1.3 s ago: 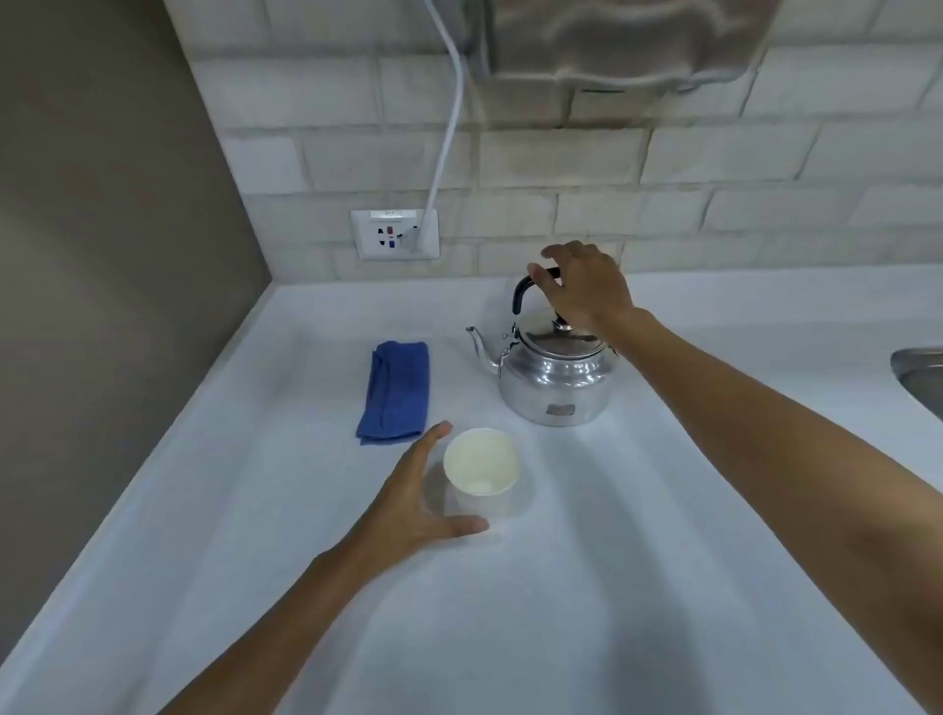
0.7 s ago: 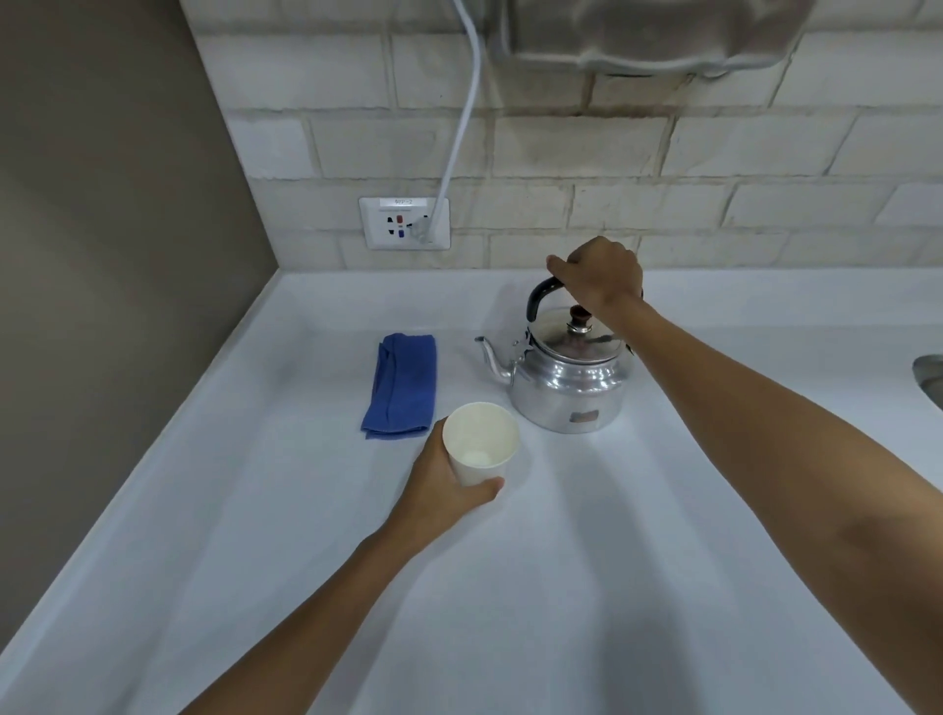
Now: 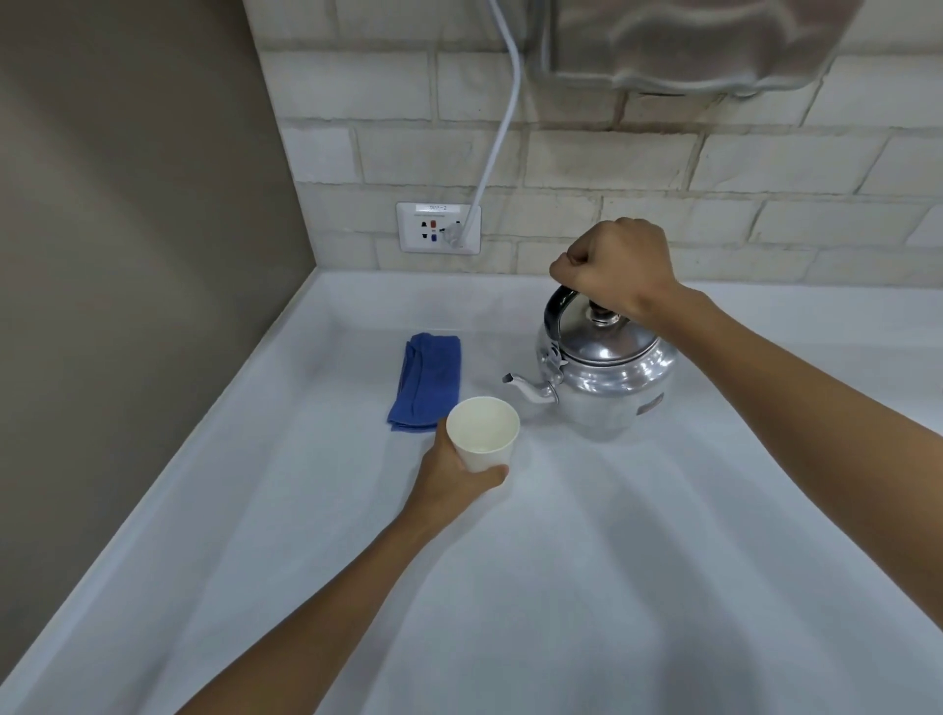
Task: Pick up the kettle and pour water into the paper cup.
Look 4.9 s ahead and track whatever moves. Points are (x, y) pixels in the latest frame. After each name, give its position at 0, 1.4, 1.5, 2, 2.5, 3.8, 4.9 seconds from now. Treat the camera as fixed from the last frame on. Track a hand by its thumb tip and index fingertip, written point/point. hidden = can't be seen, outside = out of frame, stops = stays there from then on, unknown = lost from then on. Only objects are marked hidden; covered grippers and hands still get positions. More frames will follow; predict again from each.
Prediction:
silver kettle with black handle: (606, 372) (597, 345) (598, 345) (602, 336) (616, 326) (625, 316) (622, 358)
right hand: (572, 261)/(606, 272) (530, 269)/(557, 283) (529, 269)/(556, 284) (533, 256)/(564, 269) (546, 244)/(574, 258) (553, 236)/(582, 250) (578, 248)/(612, 260)

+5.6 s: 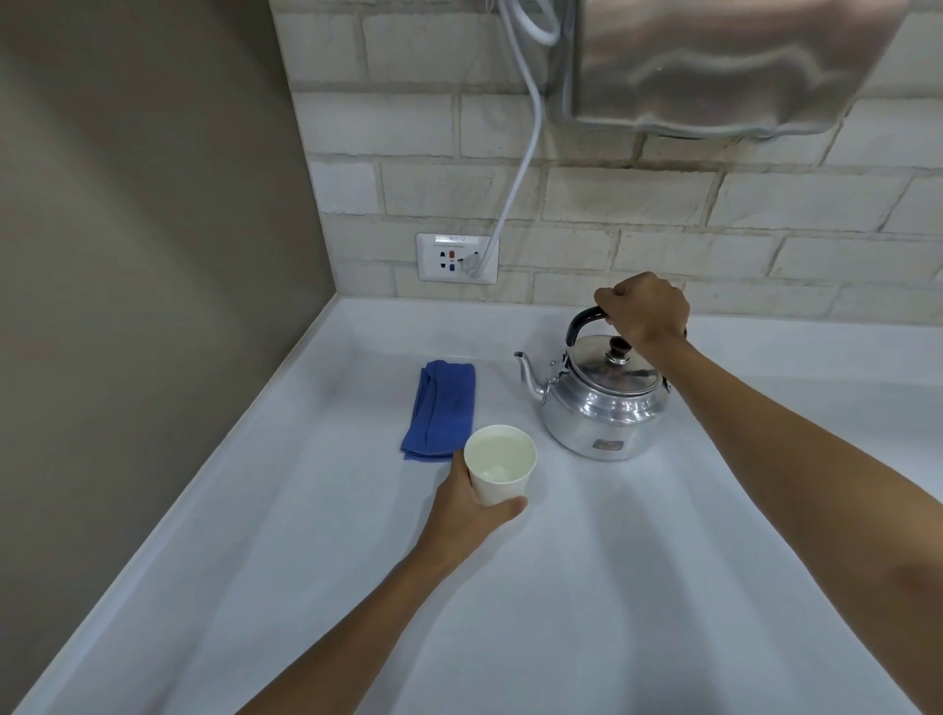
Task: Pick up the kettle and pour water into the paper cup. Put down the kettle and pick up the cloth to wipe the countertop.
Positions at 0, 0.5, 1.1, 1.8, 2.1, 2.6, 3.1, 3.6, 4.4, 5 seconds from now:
folded blue cloth: (441, 410) (441, 410) (444, 409) (467, 412) (461, 431) (391, 454) (361, 536) (362, 582) (436, 624) (517, 642)
left hand: (527, 501)/(485, 443) (527, 502)/(485, 444) (436, 422)/(422, 383) (481, 424)/(479, 388) (458, 431)/(467, 400) (398, 467)/(405, 441) (366, 524)/(363, 496) (377, 582)/(368, 528) (463, 641)/(450, 581) (409, 517)/(394, 473)
right hand: (613, 300)/(617, 325) (605, 299)/(612, 324) (561, 504)/(573, 471) (557, 503)/(571, 465) (557, 505)/(571, 469) (558, 504)/(572, 470) (559, 505)/(574, 471) (560, 505)/(575, 471) (560, 505)/(575, 471) (469, 598)/(518, 532)

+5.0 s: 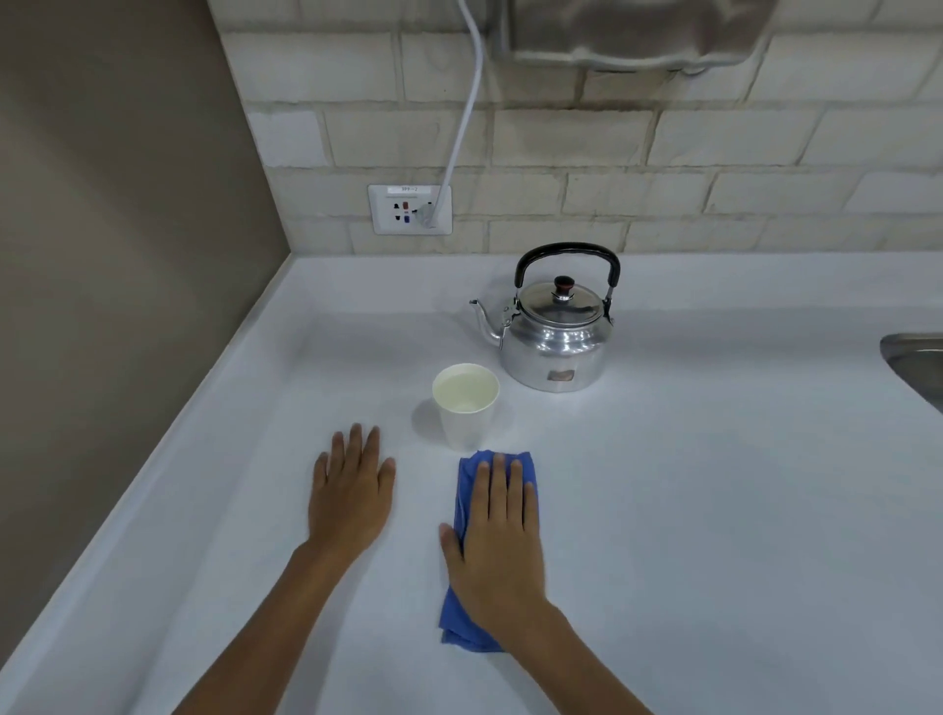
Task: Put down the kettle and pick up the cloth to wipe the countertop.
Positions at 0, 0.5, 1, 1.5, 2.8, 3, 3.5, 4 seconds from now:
folded blue cloth: (491, 547) (629, 467) (643, 444) (590, 465) (422, 536) (346, 466) (401, 407) (420, 366)
left hand: (384, 457)/(366, 419) (386, 460)/(367, 423) (386, 460)/(367, 422) (385, 460)/(366, 421) (444, 521)/(438, 509) (376, 457)/(363, 426) (408, 402)/(416, 370) (436, 360)/(437, 341)
right hand: (445, 517)/(486, 456) (621, 442)/(635, 401) (638, 423)/(640, 389) (586, 445)/(567, 403) (579, 437)/(587, 404) stops

